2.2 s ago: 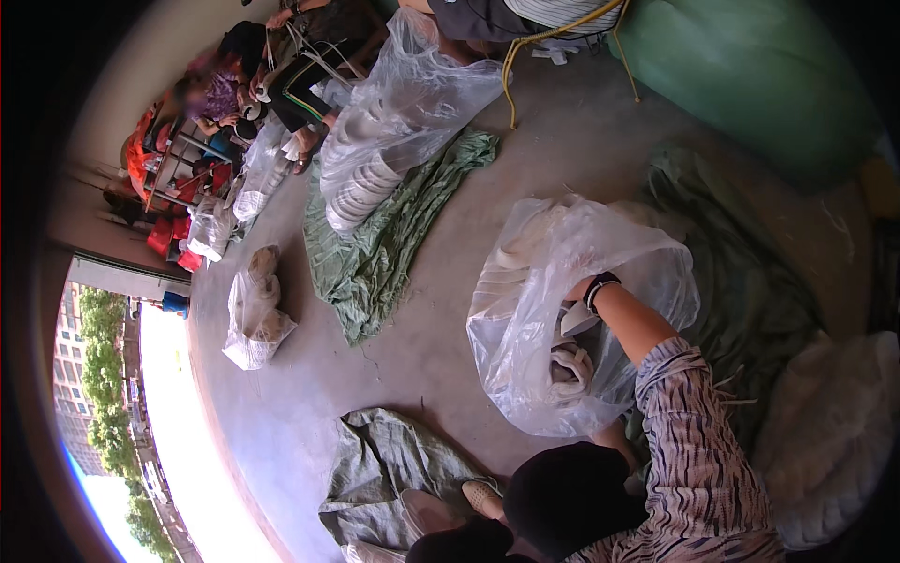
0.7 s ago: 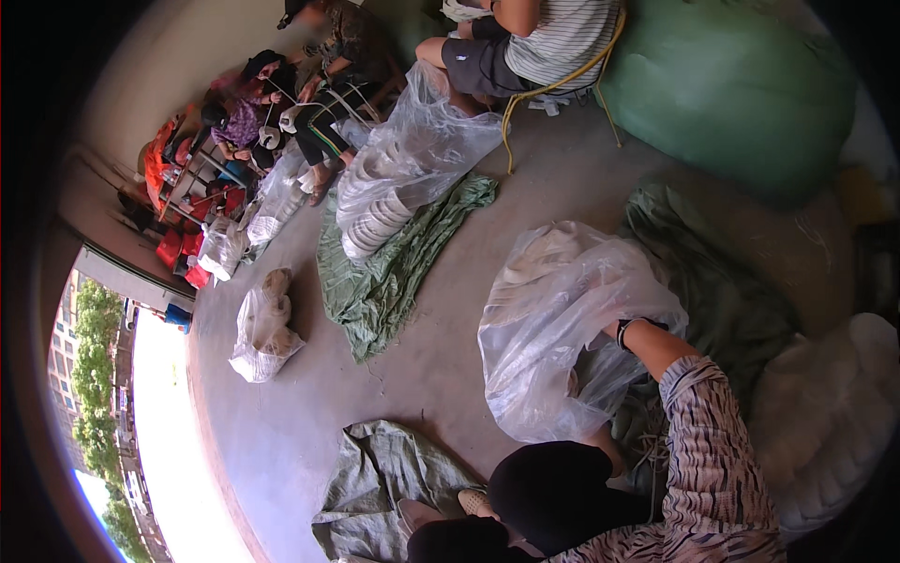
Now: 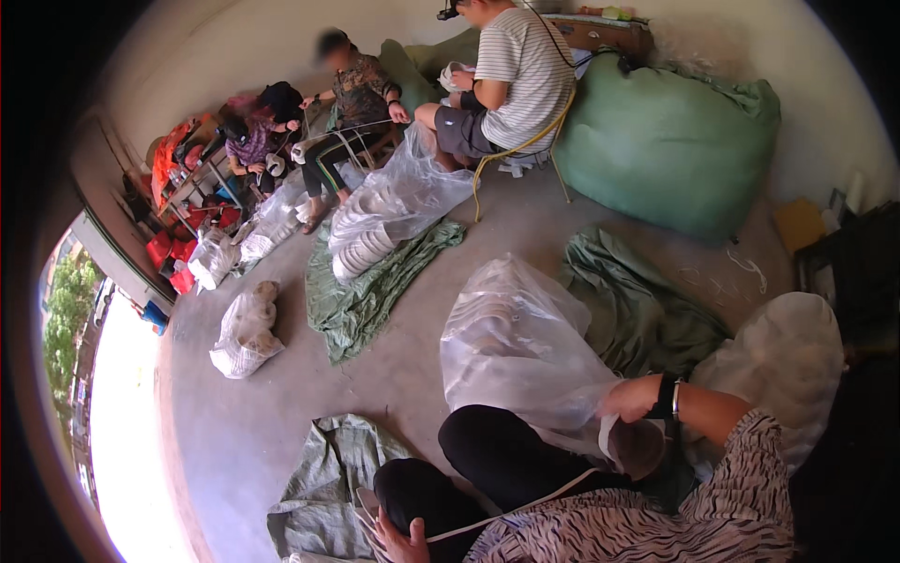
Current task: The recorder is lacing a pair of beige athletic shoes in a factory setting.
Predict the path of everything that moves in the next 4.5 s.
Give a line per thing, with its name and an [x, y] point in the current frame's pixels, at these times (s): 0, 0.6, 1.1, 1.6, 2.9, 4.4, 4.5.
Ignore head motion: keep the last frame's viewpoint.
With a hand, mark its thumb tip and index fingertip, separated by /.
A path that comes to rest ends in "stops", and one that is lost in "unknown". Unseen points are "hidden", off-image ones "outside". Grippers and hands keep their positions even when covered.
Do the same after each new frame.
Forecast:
small stack of beige shoe uppers: [633, 439] [555, 345] [549, 367] hidden [531, 378] stops
beige athletic shoe upper: hidden hidden [543, 355] [422, 365] [439, 499] [435, 484] [435, 484]
flat beige shoelace: [513, 510] [513, 510] [513, 510] [513, 510] [513, 510] [530, 464] [536, 456]
left hand: [420, 518]/[382, 507] [423, 516]/[386, 504] [444, 502]/[398, 487] [463, 562]/[447, 553] [432, 478]/[391, 460] [492, 519]/[500, 514] [482, 523]/[490, 523]
right hand: [627, 415]/[606, 418] [585, 360]/[585, 366] [562, 355]/[565, 347] [475, 349]/[465, 326] [452, 444]/[449, 433] [585, 392]/[588, 393] [605, 367]/[609, 369]

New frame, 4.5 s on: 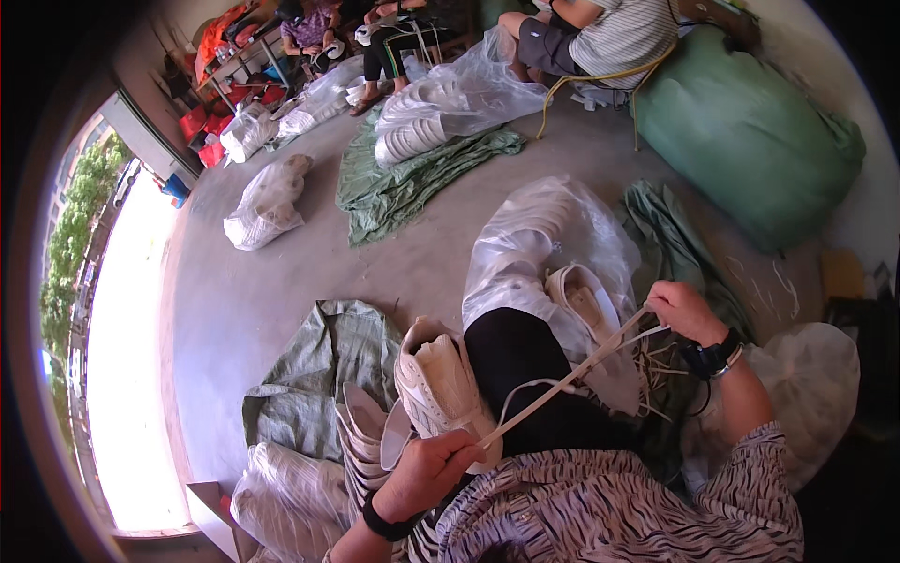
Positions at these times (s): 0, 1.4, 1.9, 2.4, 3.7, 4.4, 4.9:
beige athletic shoe upper: [442, 390] [443, 403] [443, 410] [443, 412] [454, 404] stops
flat beige shoelace: [560, 386] hidden [491, 406] [480, 414] hidden [558, 388] [559, 405]
left hand: [480, 450]/[488, 452] [411, 348]/[414, 335] [414, 361]/[422, 328] [452, 385]/[404, 332] [458, 424]/[418, 371] [459, 420]/[419, 368] [454, 414]/[416, 364]
right hand: [647, 313]/[649, 316] [433, 342]/[427, 335] [458, 356]/[465, 338] [476, 374]/[472, 360] [469, 354]/[467, 354] [491, 410]/[493, 405] [475, 413]/[479, 415]

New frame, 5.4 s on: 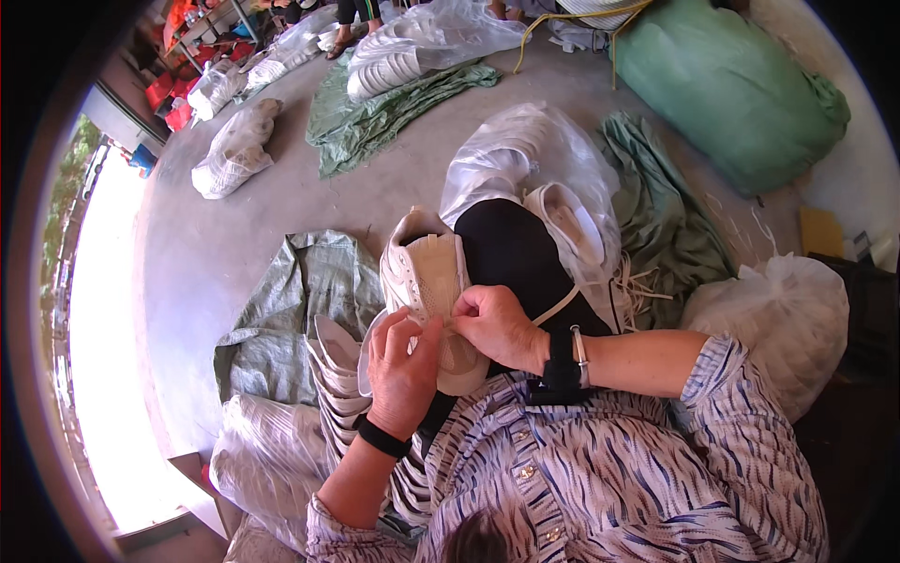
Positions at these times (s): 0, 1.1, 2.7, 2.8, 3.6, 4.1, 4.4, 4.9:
flat beige shoelace: [554, 308] [503, 288] [503, 312] [503, 314] [479, 331] [473, 328] [477, 333] [488, 342]
left hand: [428, 349]/[436, 321] [176, 404]/[161, 384] [435, 284]/[443, 283] [438, 285]/[445, 283] [453, 305]/[450, 315] [457, 309]/[452, 314] [459, 307]/[456, 311] [468, 322]/[459, 311]
right hand: [457, 320]/[460, 320] [738, 169]/[726, 156] [466, 210]/[460, 211] [472, 224]/[467, 219] [478, 301]/[483, 296] [490, 316]/[493, 314] [489, 316]/[492, 325] [482, 310]/[482, 319]

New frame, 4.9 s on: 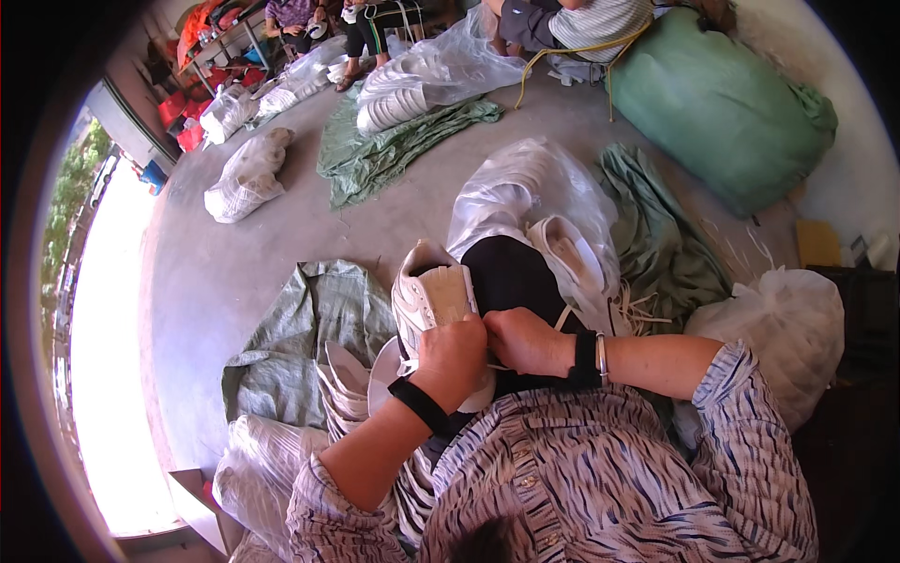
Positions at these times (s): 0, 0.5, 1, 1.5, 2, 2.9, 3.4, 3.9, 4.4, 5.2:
flat beige shoelace: [495, 366] [495, 373] [503, 376] [503, 377] [506, 369] [480, 337] [473, 341] [489, 360] [498, 379] [481, 347]
left hand: [476, 347]/[467, 337] [473, 347]/[471, 337] [463, 323]/[461, 312] [466, 340]/[455, 346] [448, 304]/[448, 301] [420, 363]/[423, 361] [448, 363]/[442, 368] [450, 363]/[441, 369] [451, 359]/[437, 353] [457, 351]/[451, 340]
right hand: [489, 335]/[489, 345] [477, 341]/[478, 334] [488, 346]/[481, 330] [475, 345]/[478, 337] [478, 341]/[483, 332] [538, 220]/[532, 241] [453, 278]/[450, 300] [450, 332]/[457, 351] [452, 341]/[464, 354] [469, 343]/[471, 340]

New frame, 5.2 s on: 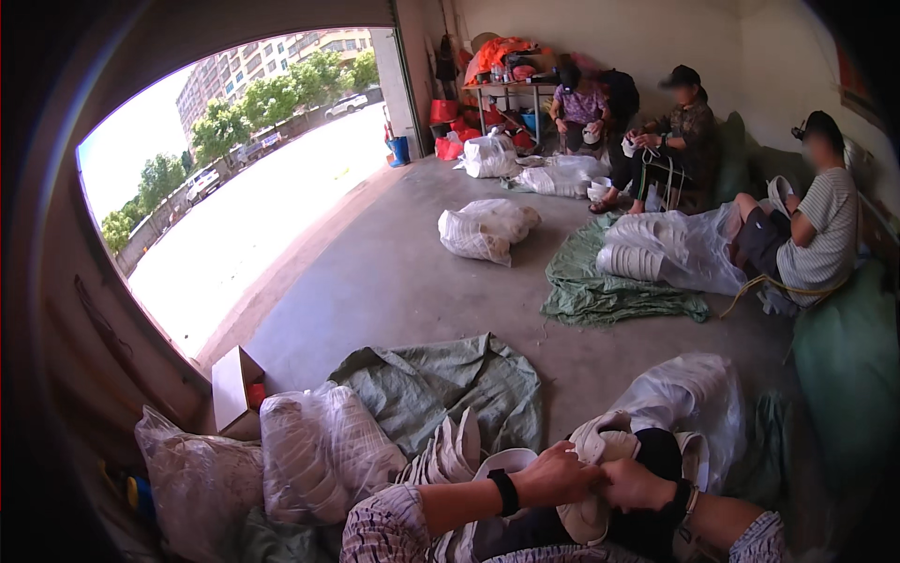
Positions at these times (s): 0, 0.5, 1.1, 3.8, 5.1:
flat beige shoelace: [609, 499] [619, 479] [622, 475] [600, 479] [617, 459]
left hand: [583, 489]/[585, 480] [619, 432]/[621, 411] [623, 416]/[620, 419] [569, 487]/[576, 483] [594, 502]/[598, 497]
right hand: [595, 489]/[595, 489] [644, 393]/[644, 399] [632, 404]/[611, 407] [599, 503]/[605, 519] [639, 409]/[642, 427]

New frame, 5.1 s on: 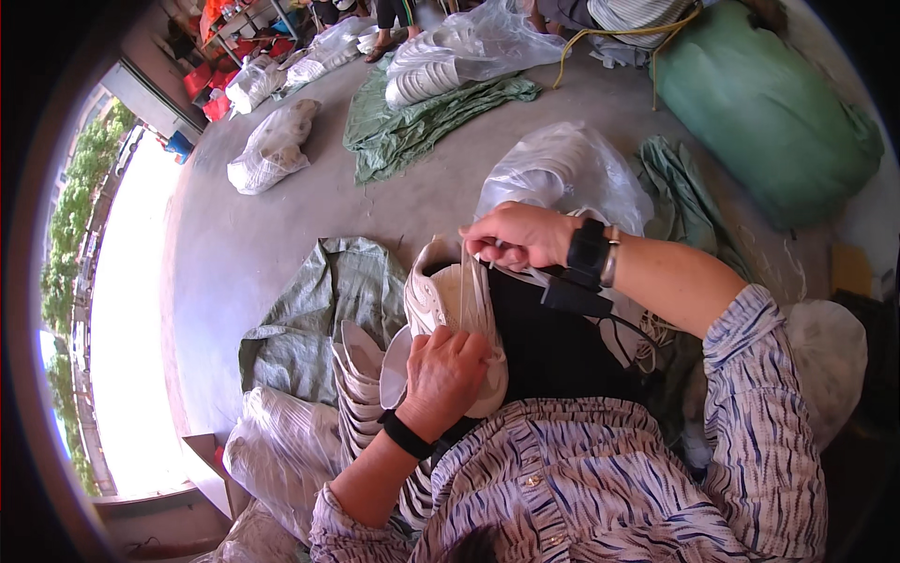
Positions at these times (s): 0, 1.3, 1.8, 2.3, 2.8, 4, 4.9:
flat beige shoelace: [471, 303] [472, 335] [476, 315] [463, 347] [456, 342] [463, 348] [459, 353]
left hand: [482, 361]/[480, 355] [449, 343]/[444, 337] [346, 325]/[367, 323] [209, 427]/[213, 435] [388, 320]/[400, 333] [424, 356]/[432, 360] [436, 340]/[440, 320]
right hand: [459, 232]/[476, 250] [508, 305]/[532, 284] [608, 278]/[610, 280] [726, 256]/[724, 261] [499, 309]/[502, 307] [500, 332]/[501, 329] [489, 330]/[486, 324]

